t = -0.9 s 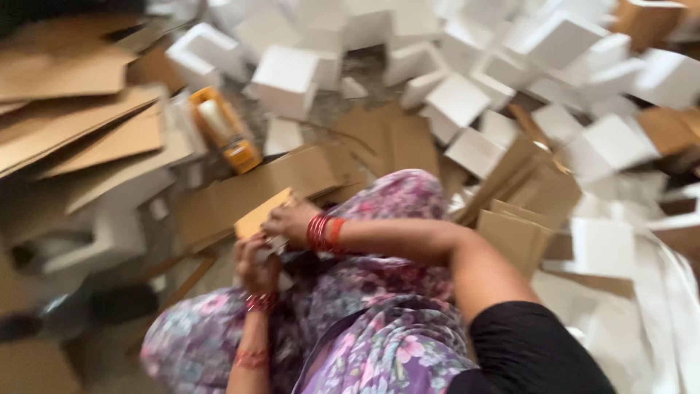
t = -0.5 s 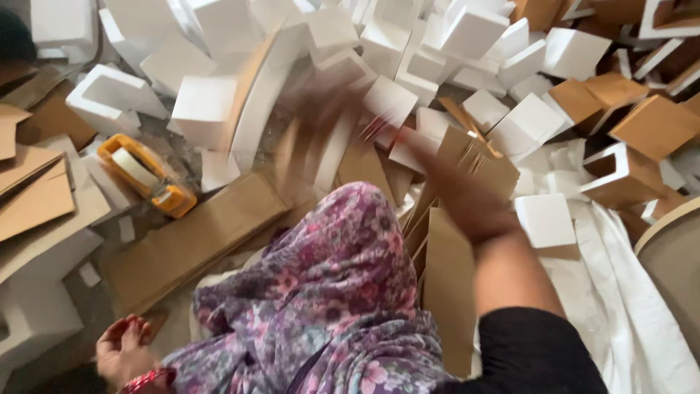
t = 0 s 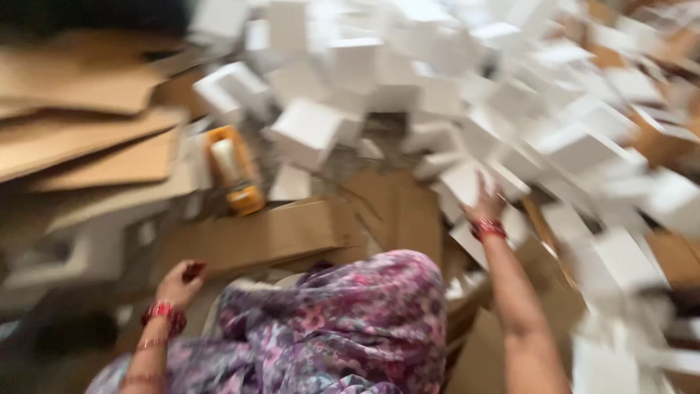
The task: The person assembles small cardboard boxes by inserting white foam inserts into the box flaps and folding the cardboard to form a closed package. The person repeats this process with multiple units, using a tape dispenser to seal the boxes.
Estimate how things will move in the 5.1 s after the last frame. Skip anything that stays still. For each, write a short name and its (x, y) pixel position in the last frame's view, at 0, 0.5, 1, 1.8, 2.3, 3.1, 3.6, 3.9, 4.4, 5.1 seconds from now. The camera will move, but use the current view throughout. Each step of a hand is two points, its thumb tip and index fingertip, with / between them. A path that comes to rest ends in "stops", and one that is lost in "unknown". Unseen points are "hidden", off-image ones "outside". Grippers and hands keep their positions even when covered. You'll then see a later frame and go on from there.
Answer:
white U-shaped foam insert: (468, 186) (523, 168) (286, 207) (283, 203) (269, 213) (236, 222) (240, 222) (242, 221) (241, 220) (232, 224)
long brown cardboard strip: (249, 235) (249, 235) (249, 235) (249, 230) (242, 235) (286, 223) (294, 219) (300, 216) (289, 213) (282, 216)
left hand: (202, 276)/(200, 265) (175, 261)/(162, 244) (187, 260)/(173, 245) (206, 256)/(190, 240) (182, 249)/(168, 232) (225, 239)/(214, 217) (229, 235)/(209, 220) (229, 235)/(209, 219) (227, 235)/(210, 220) (226, 225)/(219, 206)
right hand: (456, 206)/(479, 169) (490, 173)/(499, 167) (317, 206)/(325, 181) (266, 208)/(278, 198) (250, 218)/(263, 211) (213, 229)/(220, 222) (286, 183)/(281, 188) (320, 212)/(329, 210) (283, 212)/(281, 214) (246, 255)/(246, 238)

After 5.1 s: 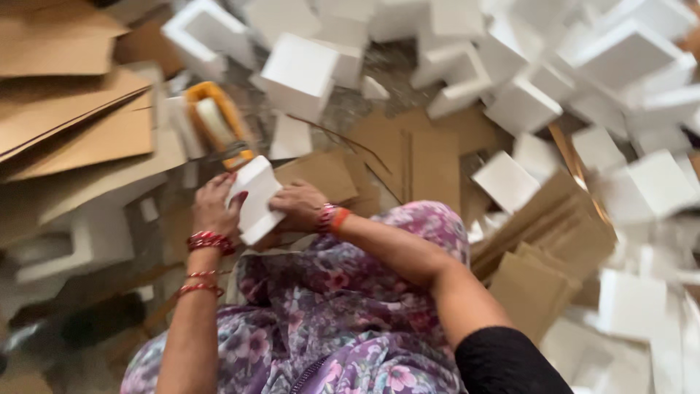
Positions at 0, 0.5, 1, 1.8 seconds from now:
white U-shaped foam insert: (256, 199) (274, 176) (275, 183) (270, 181)
long brown cardboard strip: (306, 181) (314, 166) (326, 169) (324, 169)
short brown cardboard piece: (434, 169) (434, 169) (441, 160) (478, 139)
left hand: (248, 198)/(236, 178) (270, 225)/(263, 159) (268, 224)/(264, 163) (267, 224)/(258, 163)
right hand: (277, 229)/(274, 211) (321, 183)/(319, 148) (415, 185)/(452, 156) (448, 144)/(506, 112)

